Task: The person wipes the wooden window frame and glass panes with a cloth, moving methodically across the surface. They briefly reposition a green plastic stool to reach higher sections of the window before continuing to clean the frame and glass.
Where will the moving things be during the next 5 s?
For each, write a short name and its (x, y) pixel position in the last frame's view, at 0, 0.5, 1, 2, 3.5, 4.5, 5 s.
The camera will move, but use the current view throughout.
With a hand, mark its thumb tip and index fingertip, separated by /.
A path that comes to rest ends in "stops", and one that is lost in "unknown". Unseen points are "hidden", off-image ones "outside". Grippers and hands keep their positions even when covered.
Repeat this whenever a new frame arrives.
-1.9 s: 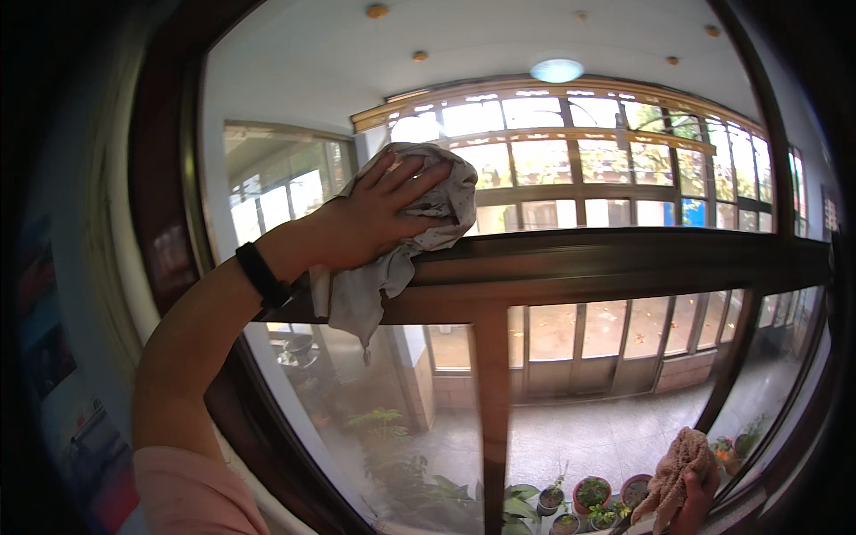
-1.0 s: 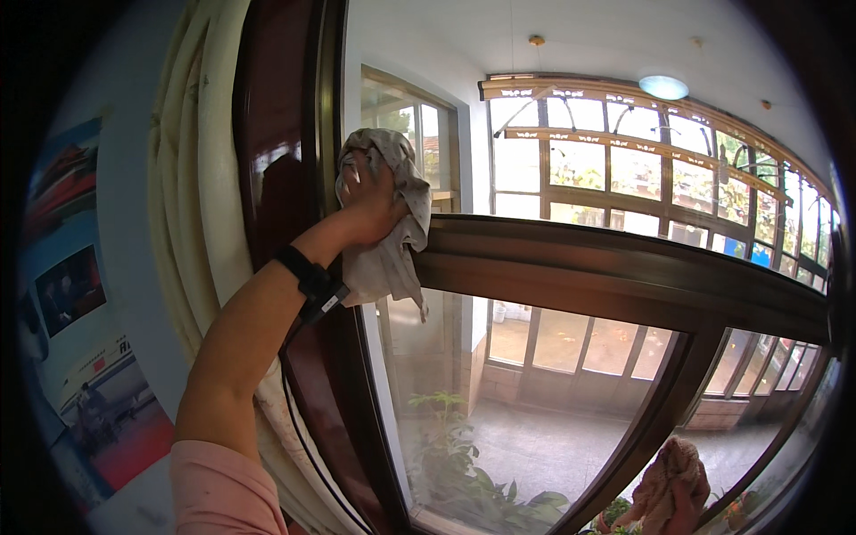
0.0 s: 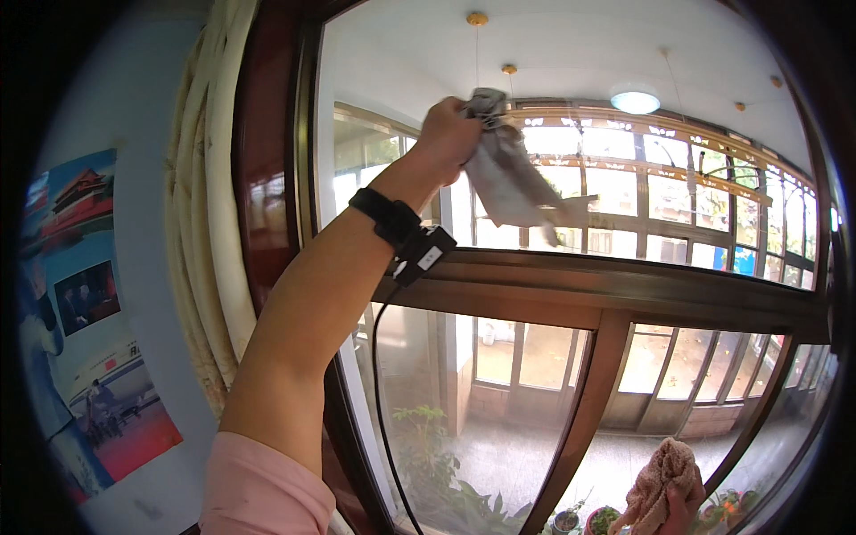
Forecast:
gray cleaning cloth: (504, 156) (361, 181) (362, 172) (364, 119) (495, 210) (344, 139) (345, 61)
tan fluffy cloth: (663, 484) (665, 483) (635, 457) (647, 471) (648, 503) (628, 443) (660, 415)
left hand: (485, 124)/(483, 113) (355, 162)/(348, 154) (392, 194)/(388, 159) (424, 122)/(431, 99) (487, 248)/(516, 237) (368, 125)/(359, 104) (365, 50)/(361, 44)
right hand: (668, 483)/(676, 456) (670, 475)/(673, 451) (634, 452)/(636, 431) (652, 468)/(665, 440) (650, 504)/(671, 475) (629, 440)/(633, 417) (653, 423)/(658, 401)

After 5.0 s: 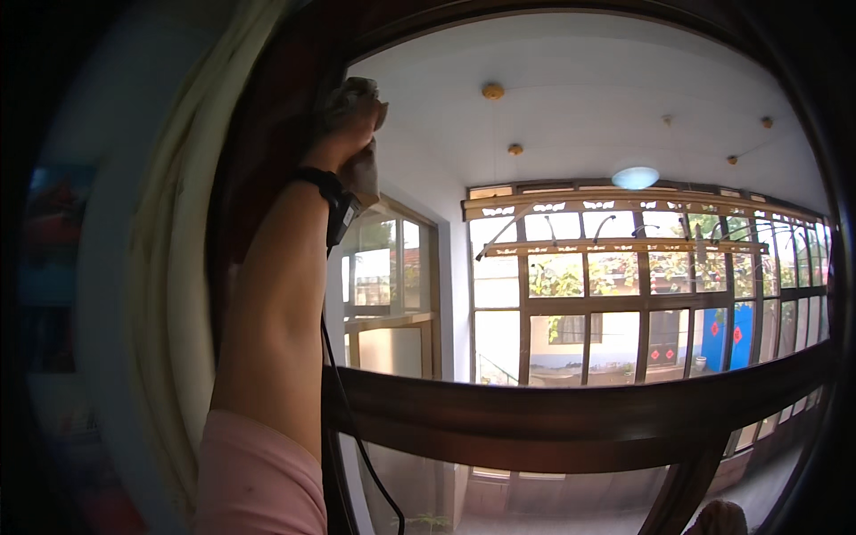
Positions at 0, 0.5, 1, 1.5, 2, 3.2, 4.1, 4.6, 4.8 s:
gray cleaning cloth: (356, 123) (521, 62) (711, 141) (336, 177) (641, 127) (344, 237) (780, 317) (486, 321) (466, 318)
left hand: (382, 111)/(376, 105) (557, 79)/(543, 59) (722, 187)/(721, 156) (354, 160)/(352, 146) (673, 175)/(674, 149) (380, 236)/(363, 210) (797, 363)/(798, 316) (539, 326)/(496, 278) (526, 321)/(470, 274)

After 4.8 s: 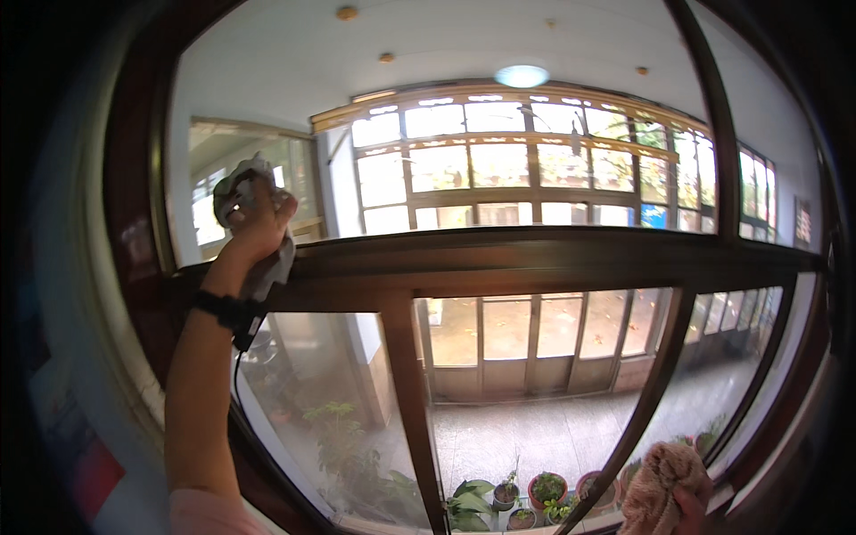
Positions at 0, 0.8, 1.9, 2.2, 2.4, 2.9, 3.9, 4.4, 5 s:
gray cleaning cloth: (254, 207) (667, 184) (675, 162) (664, 78) (636, 13) outside outside (570, 11) (203, 131)
tan fluffy cloth: (665, 488) (722, 425) (747, 324) (745, 294) (744, 271) (733, 256) (716, 264) (742, 315) (636, 403)
left hand: (295, 201)/(261, 175) (656, 226)/(686, 204) (661, 203)/(688, 182) (668, 119)/(672, 90) (652, 51)/(648, 22) outside (603, 27)/outside (585, 50)/(585, 22) (220, 110)/(216, 109)
right hand: (678, 489)/(679, 458) (733, 424)/(721, 401) (767, 316)/(751, 286) (772, 293)/(755, 258) (767, 270)/(747, 232) (758, 252)/(732, 223) (744, 263)/(721, 237) (764, 308)/(741, 270) (686, 383)/(658, 335)

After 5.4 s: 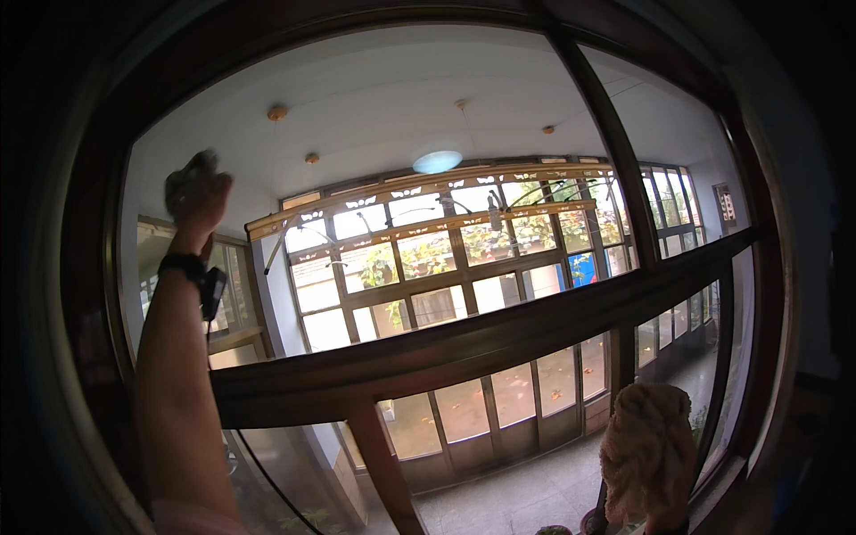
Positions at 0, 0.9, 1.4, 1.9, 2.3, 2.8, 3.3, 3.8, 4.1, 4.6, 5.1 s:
gray cleaning cloth: (195, 187) (580, 218) (275, 195) (150, 252) (324, 274) (189, 303) (144, 257) (266, 140) (440, 131) (592, 251) (535, 181)
tan fluffy cloth: (647, 452) (719, 474) outside outside (575, 517) (518, 511) outside outside (716, 489) (724, 390) (698, 268)
left hand: (222, 177)/(211, 171) (584, 267)/(597, 237) (289, 216)/(305, 177) (164, 246)/(166, 225) (332, 325)/(353, 292) (213, 337)/(203, 296) (161, 271)/(160, 247) (291, 155)/(286, 126) (448, 164)/(464, 129) (570, 268)/(592, 262) (517, 212)/(539, 182)
right hand: (686, 415)/(648, 391) (750, 459)/(734, 434) (633, 517)/(600, 486) (569, 527)/(549, 492) (606, 496)/(583, 465) (558, 494)/(525, 456) (518, 526)/(509, 499) (660, 527)/(641, 498) (740, 469)/(723, 450) (741, 372)/(723, 357) (701, 269)/(701, 242)

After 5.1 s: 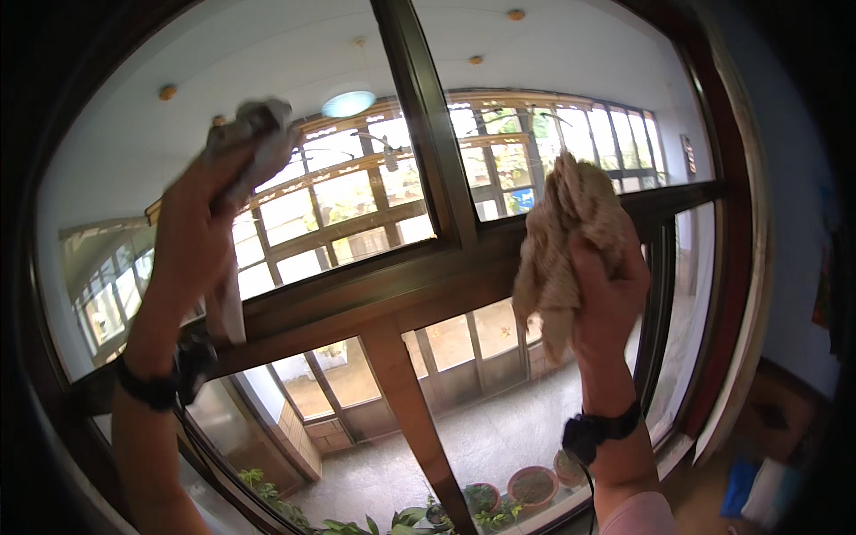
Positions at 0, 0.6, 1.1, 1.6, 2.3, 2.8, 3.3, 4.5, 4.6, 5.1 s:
gray cleaning cloth: (251, 154) (323, 293) (338, 300) (348, 294) (319, 302) (447, 344) (517, 487) hidden hidden hidden
tan fluffy cloth: (567, 247) (475, 206) (404, 11) (414, 19) (585, 244) (642, 335) (590, 426) outside outside hidden
left hand: (230, 202)/(257, 154) (300, 341)/(329, 297) (318, 347)/(341, 303) (336, 335)/(351, 300) (292, 334)/(314, 303) (451, 393)/(449, 345) (515, 498)/(503, 472) unknown
right hand: (573, 249)/(581, 202) (450, 245)/(430, 214) (388, 12)/(384, 11) (394, 21)/(389, 17) (582, 195)/(560, 183) (650, 293)/(622, 300) (595, 384)/(567, 388) outside outside unknown

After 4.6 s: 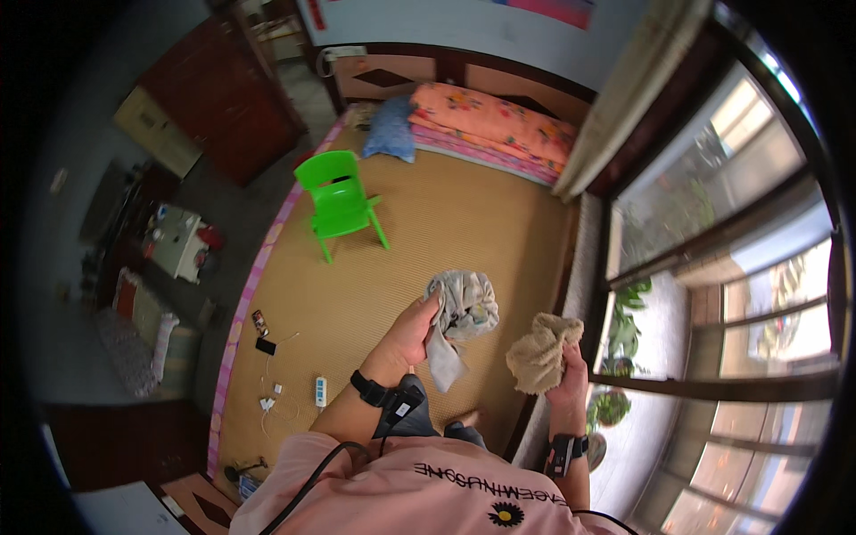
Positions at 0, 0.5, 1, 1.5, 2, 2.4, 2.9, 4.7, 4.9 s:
gray cleaning cloth: (460, 314) (303, 261) (291, 216) (305, 180) (312, 192) (361, 194) hidden (513, 209) (516, 208)
tan fluffy cloth: (542, 352) (460, 291) (438, 226) (419, 254) (382, 280) (413, 301) hidden (513, 301) (529, 297)
green plastic chair: (340, 203) (340, 203) (340, 203) (344, 211) (348, 217) (388, 209) (525, 246) (535, 244) (536, 245)
left hand: (438, 289)/(460, 292) (294, 249)/(300, 242) (291, 196)/(293, 201) (316, 184)/(317, 169) (326, 190)/(322, 187) (376, 194)/(376, 192) (484, 221)/(482, 219) (529, 211)/(530, 211) (530, 212)/(532, 211)
right hand: (563, 346)/(559, 322) (471, 275)/(465, 265) (446, 214)/(442, 213) (430, 244)/(429, 245) (395, 276)/(401, 276) (426, 300)/(432, 295) (503, 343)/(485, 333) (525, 306)/(527, 311) (542, 304)/(545, 310)

